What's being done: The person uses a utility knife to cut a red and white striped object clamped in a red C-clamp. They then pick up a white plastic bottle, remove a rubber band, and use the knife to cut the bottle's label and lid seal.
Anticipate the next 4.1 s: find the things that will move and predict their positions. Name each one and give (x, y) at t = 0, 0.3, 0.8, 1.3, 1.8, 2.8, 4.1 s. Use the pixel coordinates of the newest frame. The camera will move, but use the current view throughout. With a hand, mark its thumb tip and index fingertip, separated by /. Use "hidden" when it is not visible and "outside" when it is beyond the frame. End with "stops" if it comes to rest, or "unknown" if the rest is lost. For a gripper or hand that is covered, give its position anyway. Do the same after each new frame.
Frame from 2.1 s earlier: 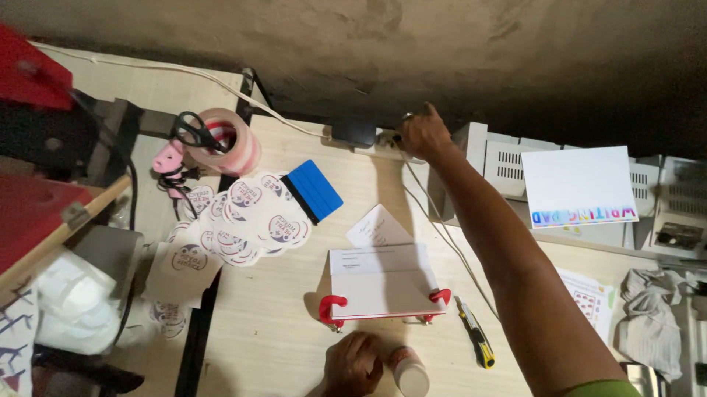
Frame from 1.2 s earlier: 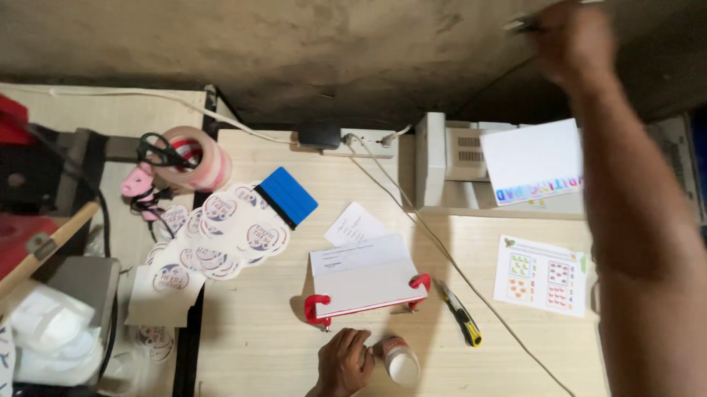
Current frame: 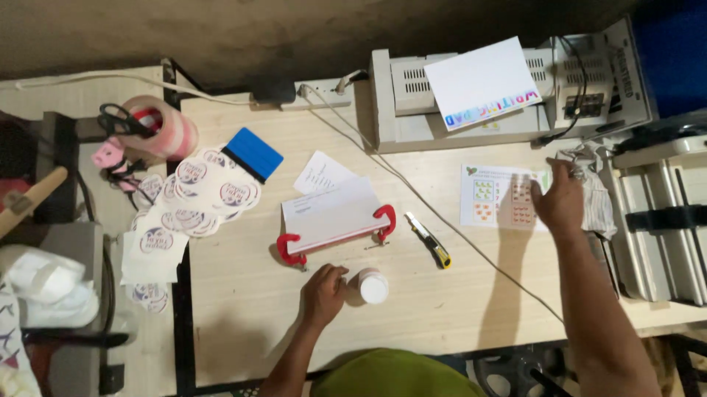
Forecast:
white plastic glue bottle with red label: (371, 287) (371, 287) (373, 287) (393, 288) (398, 284) stops
left hand: (342, 280)/(344, 271) (346, 287)/(346, 271) (360, 301)/(358, 281) (385, 296)/(378, 293) (389, 284)/(385, 280) (385, 274)/(380, 273) (386, 266)/(385, 264)
right hand: (535, 184)/(549, 160) (465, 255)/(474, 235) (368, 303)/(378, 267) (384, 306)/(404, 274) (398, 302)/(406, 270) (392, 299)/(401, 264) (395, 302)/(396, 264)

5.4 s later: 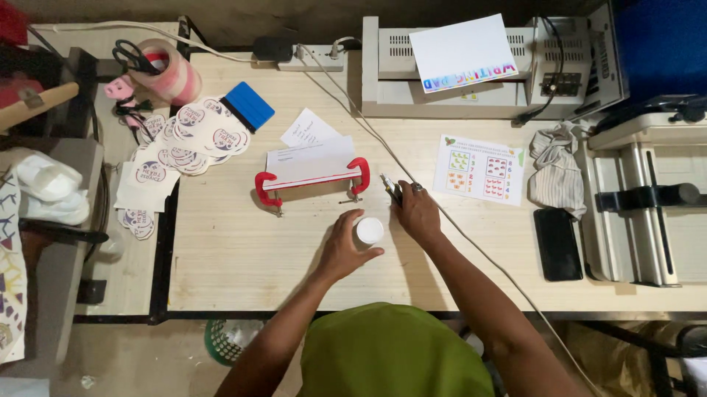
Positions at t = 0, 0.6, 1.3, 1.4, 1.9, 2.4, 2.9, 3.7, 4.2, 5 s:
white plastic glue bottle with red label: (369, 233) (372, 231) (371, 231) (373, 234) (371, 233) (375, 233) (372, 232) (395, 212) stops
yellow and black utility knife: (394, 192) (391, 230) (381, 226) (384, 221) (399, 197) (425, 204) stops
left hand: (380, 248)/(361, 212) (382, 241)/(367, 211) (382, 241)/(364, 213) (382, 243)/(366, 215) (381, 240)/(363, 210) (373, 216)/(370, 217) (367, 211)/(364, 211) (396, 196)/(387, 196) (382, 190)/(377, 196) (388, 237)/(382, 234)
right hand: (395, 201)/(402, 183) (394, 240)/(390, 219) (388, 236)/(379, 218) (390, 229)/(379, 210) (405, 204)/(408, 193) (378, 255)/(383, 212) (367, 250)/(379, 215) (380, 221)/(404, 197) (385, 223)/(396, 188) (398, 220)/(395, 233)

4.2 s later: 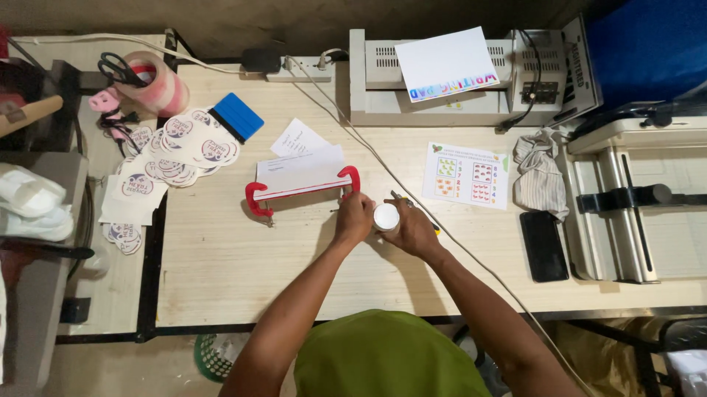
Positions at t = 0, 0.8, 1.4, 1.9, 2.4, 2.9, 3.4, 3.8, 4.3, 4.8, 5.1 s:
thin clear plastic seal band: hidden (382, 237) (381, 231) hidden hidden hidden (435, 210) stops
left hand: (373, 201)/(368, 207) (381, 247)/(374, 245) (379, 231)/(381, 202) (382, 231)/(380, 204) (382, 234)/(384, 208) (378, 221)/(369, 211) (375, 222)/(368, 218) stops
right hand: (377, 233)/(388, 199) (389, 230)/(387, 243) (385, 233)/(387, 238) (409, 208)/(416, 209) (384, 170)/(388, 171) (438, 191)/(438, 173) (380, 236)/(394, 206) (377, 239)/(385, 207) (376, 241)/(391, 210) (374, 238)/(391, 212) (379, 235)/(391, 205)

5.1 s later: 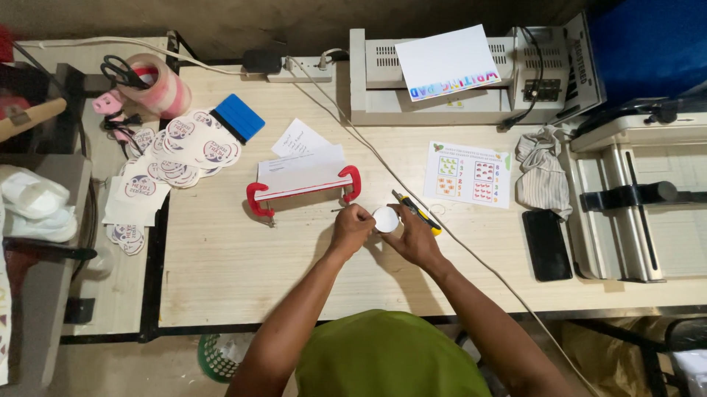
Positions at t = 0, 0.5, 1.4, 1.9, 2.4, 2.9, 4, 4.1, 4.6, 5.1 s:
white plastic glue bottle with red label: (386, 221) (385, 217) (394, 218) (399, 215) (400, 227) (407, 221) (419, 251) (412, 252) (406, 223) (413, 219)
left hand: (374, 220)/(369, 221) (375, 216)/(371, 221) (375, 221)/(374, 233) (373, 220)/(375, 230) (372, 220)/(374, 231) (362, 210)/(376, 209) (369, 188)/(382, 185) (374, 186)/(388, 186) (364, 201)/(373, 204) (382, 220)/(383, 218)
right hand: (380, 236)/(392, 206) (383, 235)/(384, 200) (392, 241)/(398, 199) (385, 236)/(403, 194) (393, 238)/(394, 205) (415, 226)/(399, 198) (448, 251)/(399, 229) (432, 263)/(398, 231) (391, 247)/(399, 206) (399, 238)/(410, 202)

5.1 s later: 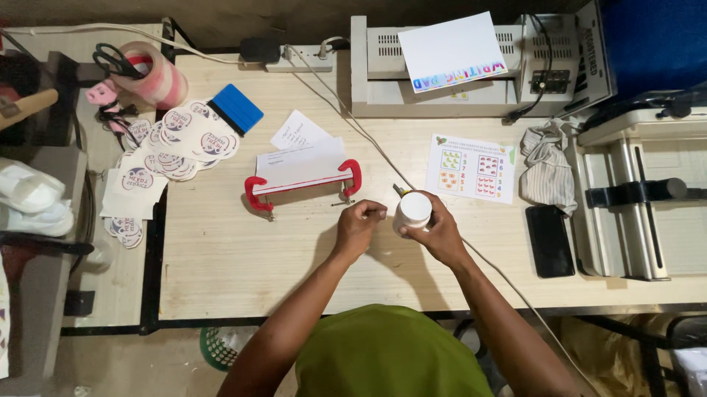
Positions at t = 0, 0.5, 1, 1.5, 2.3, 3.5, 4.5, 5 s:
white plastic glue bottle with red label: (414, 213) (423, 217) (397, 230) (395, 228) (395, 228) (386, 228) (374, 217) (375, 215)
yellow and black utility knife: (401, 192) (401, 192) (401, 192) (401, 192) (401, 192) (414, 199) hidden (424, 223)
left hand: (383, 214)/(384, 211) (385, 219)/(389, 216) (359, 200)/(374, 193) (368, 211)/(386, 200) (375, 226)/(374, 213) (398, 244)/(386, 213) (383, 223)/(366, 185) (389, 230)/(362, 183)
right hand: (399, 232)/(411, 195) (411, 229)/(424, 197) (386, 244)/(397, 211) (393, 221)/(398, 201) (450, 205)/(451, 207) (416, 222)/(418, 201) (421, 229)/(415, 202) (410, 238)/(404, 204)

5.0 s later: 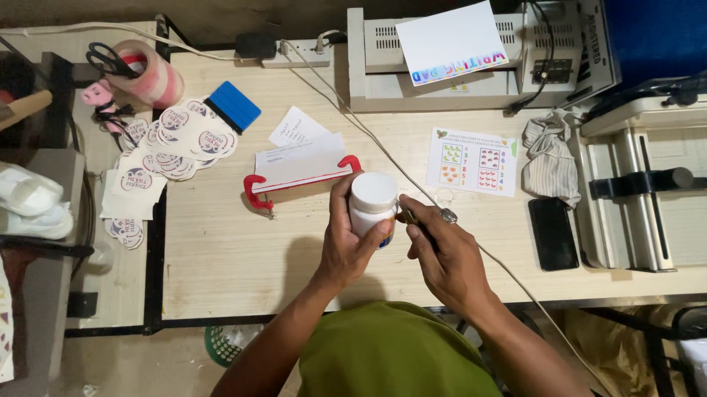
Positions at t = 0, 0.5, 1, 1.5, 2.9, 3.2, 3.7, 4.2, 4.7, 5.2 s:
white plastic glue bottle with red label: (373, 207) (375, 206) (374, 207) (373, 210) (412, 205) (410, 206) (406, 211) (420, 210) (391, 221) (382, 224)
yellow and black utility knife: (410, 218) (409, 216) (408, 219) (428, 221) hidden hidden hidden hidden (439, 233) (439, 233)
clear plastic lid seal wrap: hidden hidden hidden hidden hidden hidden hidden (392, 213) (345, 189) (360, 211)
left hand: (387, 222)/(359, 176) (389, 224)/(358, 174) (388, 224)/(358, 175) (378, 219)/(361, 175) (395, 202)/(395, 190) (392, 202)/(389, 198) (393, 214)/(389, 206) (385, 218)/(382, 212) (347, 186)/(347, 184) (369, 213)/(363, 210)
right hand: (409, 230)/(403, 196) (411, 232)/(404, 195) (414, 240)/(403, 201) (420, 233)/(408, 199) (393, 227)/(421, 185) (390, 228)/(421, 184) (395, 234)/(410, 193) (413, 229)/(418, 191) (380, 239)/(398, 203) (380, 245)/(404, 192)

